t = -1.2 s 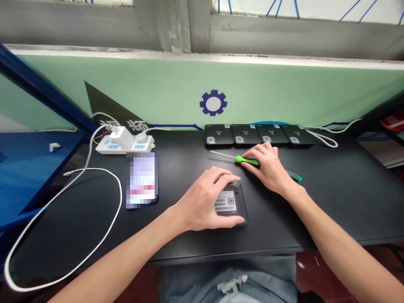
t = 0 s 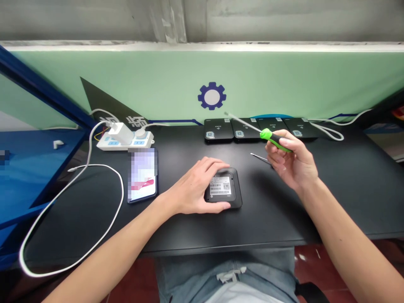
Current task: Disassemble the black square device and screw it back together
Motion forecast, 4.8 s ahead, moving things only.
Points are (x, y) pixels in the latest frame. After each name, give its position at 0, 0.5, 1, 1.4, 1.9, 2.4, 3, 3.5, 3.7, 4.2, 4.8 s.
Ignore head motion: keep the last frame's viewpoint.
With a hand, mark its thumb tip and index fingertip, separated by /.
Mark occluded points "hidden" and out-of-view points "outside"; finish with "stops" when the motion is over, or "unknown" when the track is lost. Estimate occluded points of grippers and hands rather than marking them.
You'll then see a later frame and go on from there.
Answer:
black square device with white label: (223, 188) (223, 187) (223, 188) (224, 178) (225, 180) stops
lime green and black screwdriver: (266, 135) (269, 152) (271, 153) (282, 170) (265, 181) (265, 181) (264, 182) (264, 181) (265, 181) stops
left hand: (227, 205)/(232, 170) (221, 182)/(224, 168) (218, 213)/(231, 169) (220, 199)/(231, 153) (221, 201)/(226, 148) (223, 202)/(227, 148) (223, 203)/(228, 149) stops
right hand: (276, 142)/(274, 139) (278, 132)/(273, 144) (278, 132)/(273, 144) (274, 142)/(277, 155) (239, 161)/(246, 172) (240, 160)/(253, 174) (240, 158)/(251, 176) (241, 158)/(253, 175) (242, 157)/(255, 176) stops

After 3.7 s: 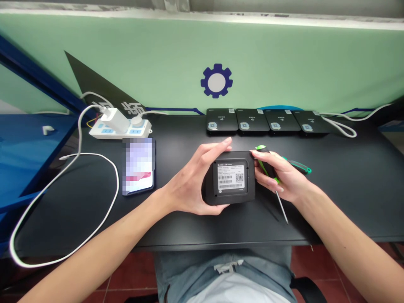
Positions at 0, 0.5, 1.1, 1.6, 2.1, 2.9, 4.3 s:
right hand: (248, 151)/(261, 172) (251, 150)/(261, 171) (251, 150)/(260, 170) (245, 154)/(251, 167) (246, 157)/(244, 162) (246, 158)/(243, 162) (251, 158)/(246, 158)

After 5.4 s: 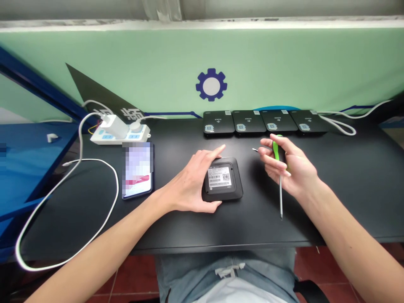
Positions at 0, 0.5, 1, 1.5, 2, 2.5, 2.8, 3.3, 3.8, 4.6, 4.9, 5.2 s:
black square device with white label: (222, 179) (221, 182) (221, 182) (222, 181) (218, 187) (218, 187) (218, 187) (218, 187) (218, 189) (213, 191) stops
lime green and black screwdriver: (280, 168) (277, 163) (284, 160) (288, 161) (278, 156) (277, 157) (276, 158) (275, 154) (274, 156) (279, 154) (274, 157) (270, 159)
left hand: (217, 201)/(228, 148) (216, 169)/(218, 145) (220, 175)/(222, 155) (224, 209)/(230, 155) (222, 184)/(223, 157) (205, 153)/(196, 147) (196, 150)/(190, 182) (205, 157)/(201, 183) (224, 186)/(222, 174) (209, 170)/(194, 189) (204, 168)/(186, 182) (204, 159)/(197, 171)
right hand: (267, 134)/(263, 144) (277, 128)/(273, 142) (285, 121)/(278, 144) (286, 119)/(271, 147) (280, 124)/(272, 144) (280, 126)/(269, 144) (282, 127)/(268, 145) (288, 127)/(283, 143) (292, 125)/(280, 139) (289, 127)/(282, 144) (283, 130)/(275, 147) (276, 133)/(269, 148)

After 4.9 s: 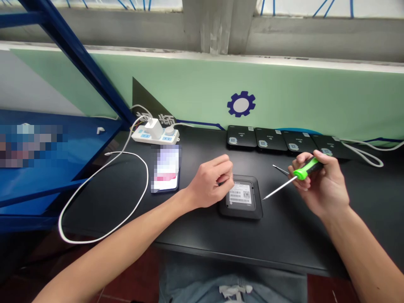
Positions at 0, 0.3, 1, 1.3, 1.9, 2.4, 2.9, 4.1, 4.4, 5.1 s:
black square device with white label: (241, 196) (241, 196) (241, 196) (243, 195) (243, 195) (243, 196) (242, 196) (241, 196) (237, 191) (240, 187)
lime green and black screwdriver: (300, 174) (295, 175) (293, 174) (299, 172) (301, 174) (309, 175) (296, 177) (268, 170) (264, 168) (266, 165)
left hand: (232, 173)/(217, 183) (236, 166)/(226, 175) (245, 186)/(245, 173) (249, 213)/(252, 182) (246, 211)/(251, 177) (248, 216)/(249, 176) (242, 221)/(255, 181) (244, 221)/(254, 180) (240, 213)/(254, 173) (239, 212)/(253, 171)
right hand: (311, 150)/(301, 165) (304, 152)/(294, 165) (306, 151)/(294, 165) (318, 151)/(308, 164) (324, 153)/(311, 166) (333, 152)/(320, 166) (308, 153)/(300, 169) (267, 160)/(273, 158) (256, 165)/(278, 166) (257, 161)/(272, 156)

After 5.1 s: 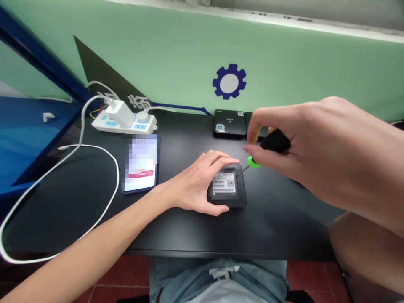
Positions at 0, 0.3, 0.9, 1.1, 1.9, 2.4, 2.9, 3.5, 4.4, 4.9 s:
left hand: (226, 209)/(242, 165) (226, 209)/(241, 166) (226, 209)/(242, 165) (226, 208)/(242, 165) (207, 149)/(208, 148) (209, 154)/(210, 150) (210, 153)/(212, 150) (219, 167)/(222, 161) (229, 185)/(232, 175) (228, 184)/(232, 175)
right hand: (246, 155)/(263, 148) (248, 161)/(263, 148) (260, 159)/(258, 142) (253, 156)/(267, 148) (266, 155)/(269, 153) (255, 149)/(268, 149) (251, 157)/(272, 151) (251, 155)/(260, 150) (253, 155)/(259, 149) (253, 155)/(263, 149)

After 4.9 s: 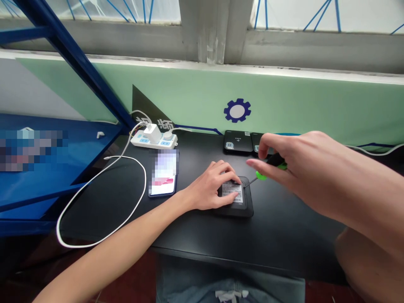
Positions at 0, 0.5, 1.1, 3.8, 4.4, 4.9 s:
left hand: (237, 193)/(240, 185) (237, 193)/(240, 185) (237, 194)/(240, 185) (213, 160)/(216, 162) (210, 158)/(212, 160) (211, 158)/(214, 154)

